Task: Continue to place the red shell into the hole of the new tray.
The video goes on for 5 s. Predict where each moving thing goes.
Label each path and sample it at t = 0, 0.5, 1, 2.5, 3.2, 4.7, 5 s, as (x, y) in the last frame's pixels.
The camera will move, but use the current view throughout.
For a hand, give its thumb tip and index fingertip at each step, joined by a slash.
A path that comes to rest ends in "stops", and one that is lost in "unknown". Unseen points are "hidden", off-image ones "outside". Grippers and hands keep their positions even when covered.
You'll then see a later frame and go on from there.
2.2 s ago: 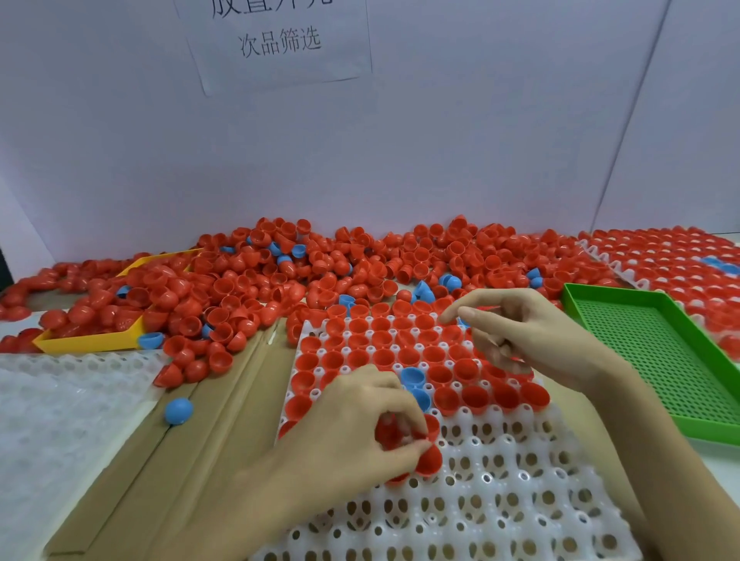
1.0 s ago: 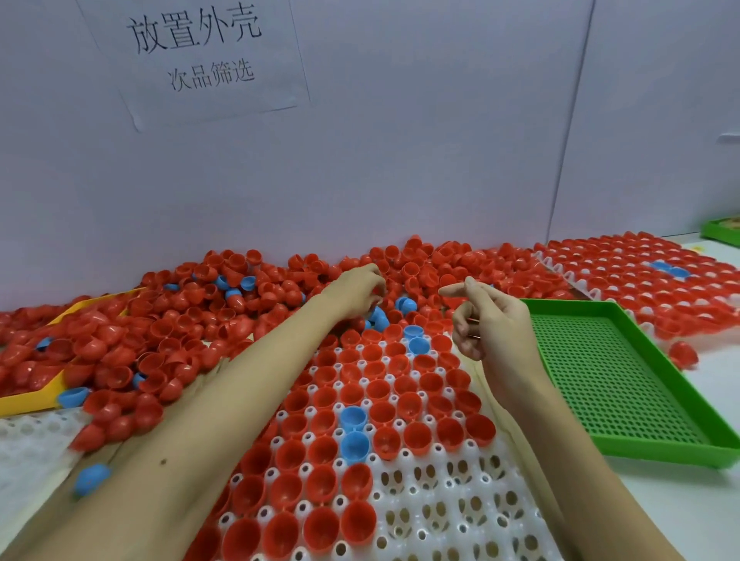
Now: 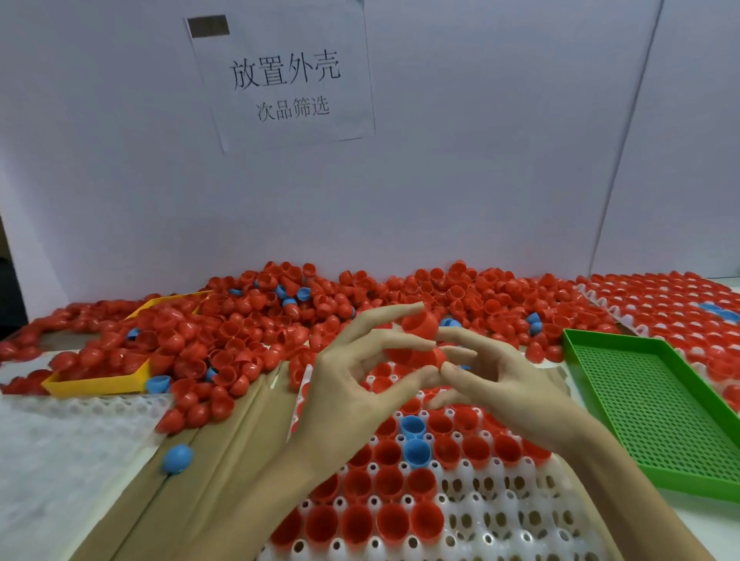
red plastic shell: (425, 360) (424, 369) (417, 400) (466, 521) stops
red plastic shell: (421, 325) (419, 338) (470, 325) (473, 327) (402, 317) (454, 371) (437, 371)
left hand: (430, 367)/(430, 342) (425, 372)/(421, 345) (412, 379)/(427, 352) (474, 502)/(478, 501) (426, 322)/(421, 308) (435, 366)/(441, 361) (430, 374)/(441, 361)
right hand: (438, 363)/(424, 326) (433, 364)/(411, 349) (480, 317)/(455, 320) (481, 319)/(458, 320) (472, 329)/(448, 328) (455, 355)/(437, 342) (459, 345)/(436, 336)

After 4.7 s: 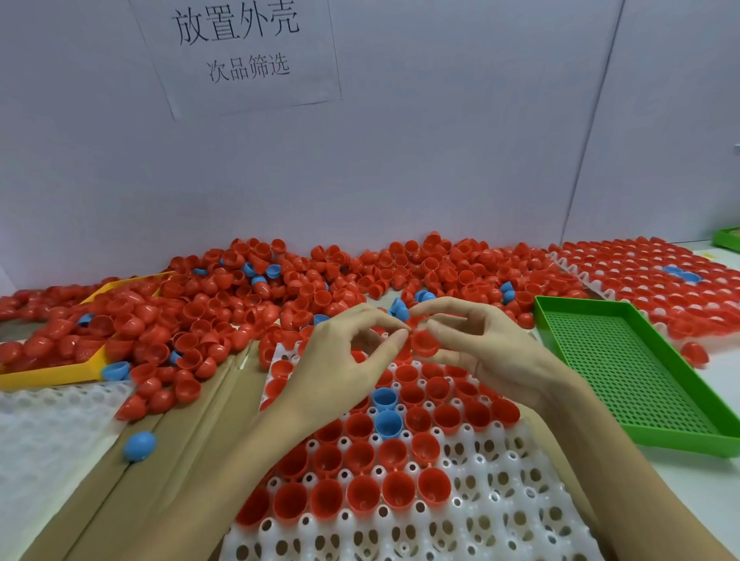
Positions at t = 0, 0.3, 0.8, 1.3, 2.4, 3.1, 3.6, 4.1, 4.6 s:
red plastic shell: (423, 341) (405, 342) (410, 351) (468, 481) (469, 481) (469, 481) (469, 481) (456, 454) (442, 427)
red plastic shell: hidden hidden hidden hidden (364, 325) (398, 342) (421, 359) (504, 474) (506, 479)
left hand: (403, 336)/(409, 332) (398, 345)/(409, 331) (407, 334)/(413, 342) (470, 465)/(471, 469) (360, 329)/(366, 322) (377, 349)/(385, 339) (424, 373)/(428, 370) (515, 461)/(511, 463) (465, 388)/(465, 395)
right hand: (424, 324)/(406, 313) (427, 314)/(405, 306) (416, 362)/(408, 338) (462, 296)/(437, 307) (466, 285)/(443, 304) (412, 344)/(395, 324) (427, 347)/(399, 340) (462, 298)/(432, 302) (469, 287)/(441, 298)

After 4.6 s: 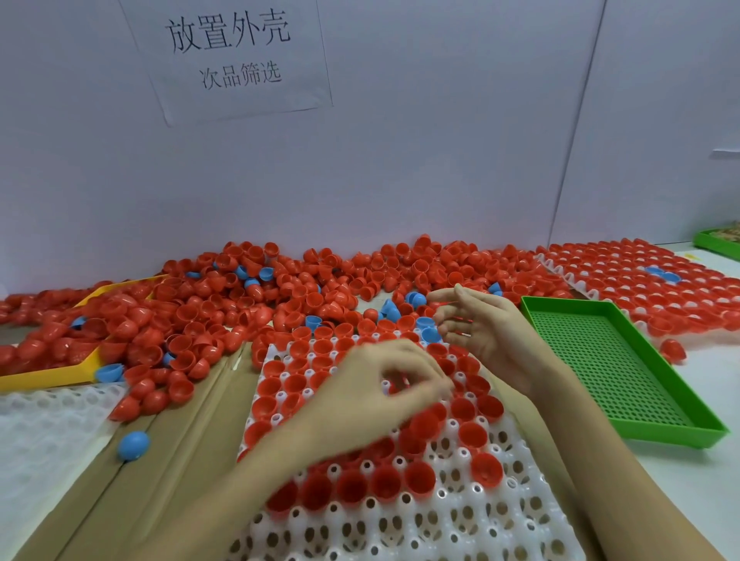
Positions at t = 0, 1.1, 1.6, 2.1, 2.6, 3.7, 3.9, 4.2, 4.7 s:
red plastic shell: (427, 421) (470, 462) (452, 473) (452, 473) (452, 473) (452, 473) (452, 473) (452, 473) hidden
red plastic shell: hidden hidden hidden (338, 303) (382, 302) (411, 333) (427, 333) (425, 362) (519, 460)
left hand: (448, 383)/(449, 391) (449, 451)/(442, 447) (423, 436)/(453, 429) (330, 310)/(337, 301) (370, 290)/(384, 286) (392, 323)/(383, 313) (415, 330)/(410, 326) (422, 357)/(416, 358) (516, 434)/(507, 431)
right hand: (454, 287)/(427, 298) (455, 287)/(430, 297) (456, 285)/(430, 298) (456, 286)/(430, 297) (435, 301)/(423, 284) (411, 329)/(403, 324) (415, 342)/(415, 332) (432, 318)/(418, 343) (453, 287)/(431, 314)

